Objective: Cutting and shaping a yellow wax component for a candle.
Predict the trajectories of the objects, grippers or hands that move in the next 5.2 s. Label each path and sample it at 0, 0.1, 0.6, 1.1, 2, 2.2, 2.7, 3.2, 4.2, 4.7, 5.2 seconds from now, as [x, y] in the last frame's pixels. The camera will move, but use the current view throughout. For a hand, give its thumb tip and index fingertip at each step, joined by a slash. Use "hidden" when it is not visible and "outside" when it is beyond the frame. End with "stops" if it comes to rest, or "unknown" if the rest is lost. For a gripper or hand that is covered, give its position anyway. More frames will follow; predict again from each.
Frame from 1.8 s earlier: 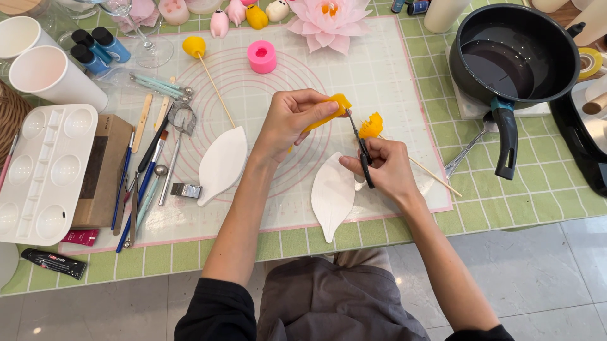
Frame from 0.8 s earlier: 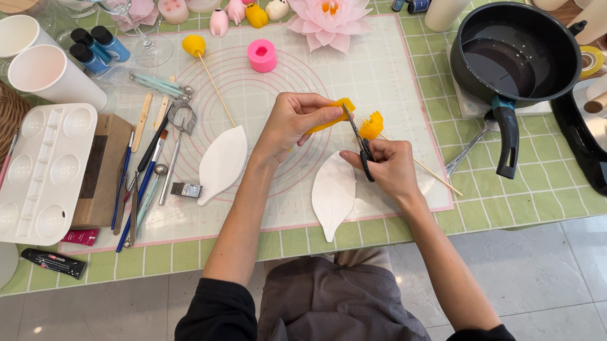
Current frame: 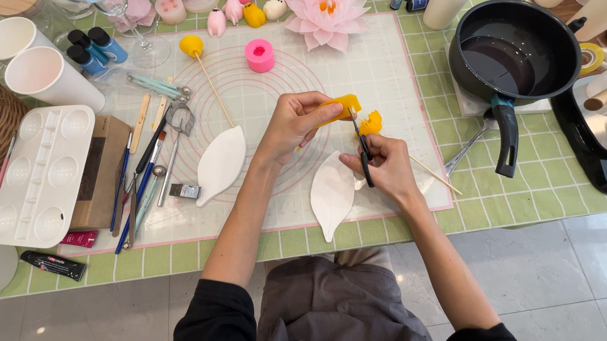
thin yellow wax strip: [337, 110] [338, 111] [338, 110] [339, 108] [306, 88] [311, 94] [325, 116] [326, 112] [328, 111] [319, 110] [326, 111]
black-handled scissors: [362, 146] [362, 146] [362, 142] [362, 142] [367, 127] [376, 125] [381, 121] [378, 124] [411, 105] outside outside
left hand: [336, 107]/[341, 112] [337, 108]/[342, 113] [337, 108]/[342, 112] [338, 107]/[343, 109] [307, 78]/[308, 61] [314, 86]/[319, 67] [350, 122]/[351, 120] [352, 114]/[350, 111] [352, 114]/[357, 111] [335, 98]/[343, 96] [339, 100]/[347, 96]
right hand: [343, 159]/[363, 162] [342, 159]/[364, 164] [346, 154]/[368, 165] [344, 155]/[363, 163] [348, 146]/[382, 141] [362, 142]/[399, 125] [377, 141]/[411, 116] [380, 146]/[409, 116] [391, 114]/[391, 108] outside outside

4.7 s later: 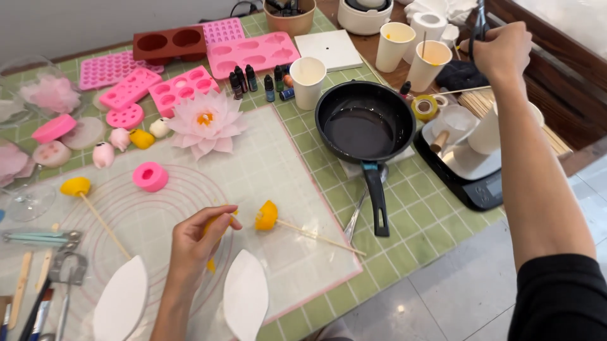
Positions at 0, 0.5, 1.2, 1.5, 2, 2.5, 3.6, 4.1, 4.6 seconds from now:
thin yellow wax strip: [212, 232] [221, 231] [185, 222] [205, 228] [231, 237] [236, 239] stops
black-handled scissors: [479, 24] [446, 38] [258, 249] [260, 263] [276, 263] [275, 257] stops
left hand: [225, 217]/[234, 210] [230, 217]/[239, 208] [179, 217]/[183, 204] [195, 224]/[203, 211] [230, 230]/[238, 226] [238, 233]/[243, 229] [241, 235]/[245, 230] [238, 232]/[245, 227] [241, 235]/[246, 230]
right hand: [466, 46]/[479, 46] [442, 48]/[451, 45] [243, 287]/[264, 269] [246, 295]/[275, 271] [261, 284]/[278, 271] [254, 274]/[279, 268] [258, 268]/[281, 277] [254, 276]/[280, 274] [256, 272]/[282, 275]

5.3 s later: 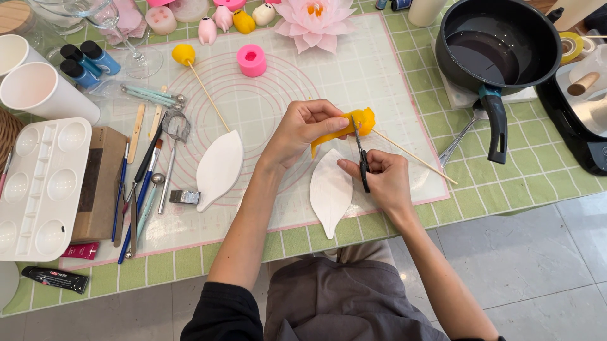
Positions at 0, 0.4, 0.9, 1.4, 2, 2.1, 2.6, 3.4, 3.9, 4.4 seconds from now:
thin yellow wax strip: [340, 129] [339, 127] [338, 128] [343, 125] [343, 124] [343, 124] [343, 123] [343, 123] [343, 123] [340, 116]
left hand: [343, 123]/[347, 121] [342, 120]/[346, 120] [342, 121]/[347, 121] [341, 119]/[348, 118] [340, 116]/[347, 116] [341, 117]/[347, 116] [340, 116]/[347, 115] [341, 116]/[348, 115] [340, 115]/[347, 116] [337, 111]/[344, 112]

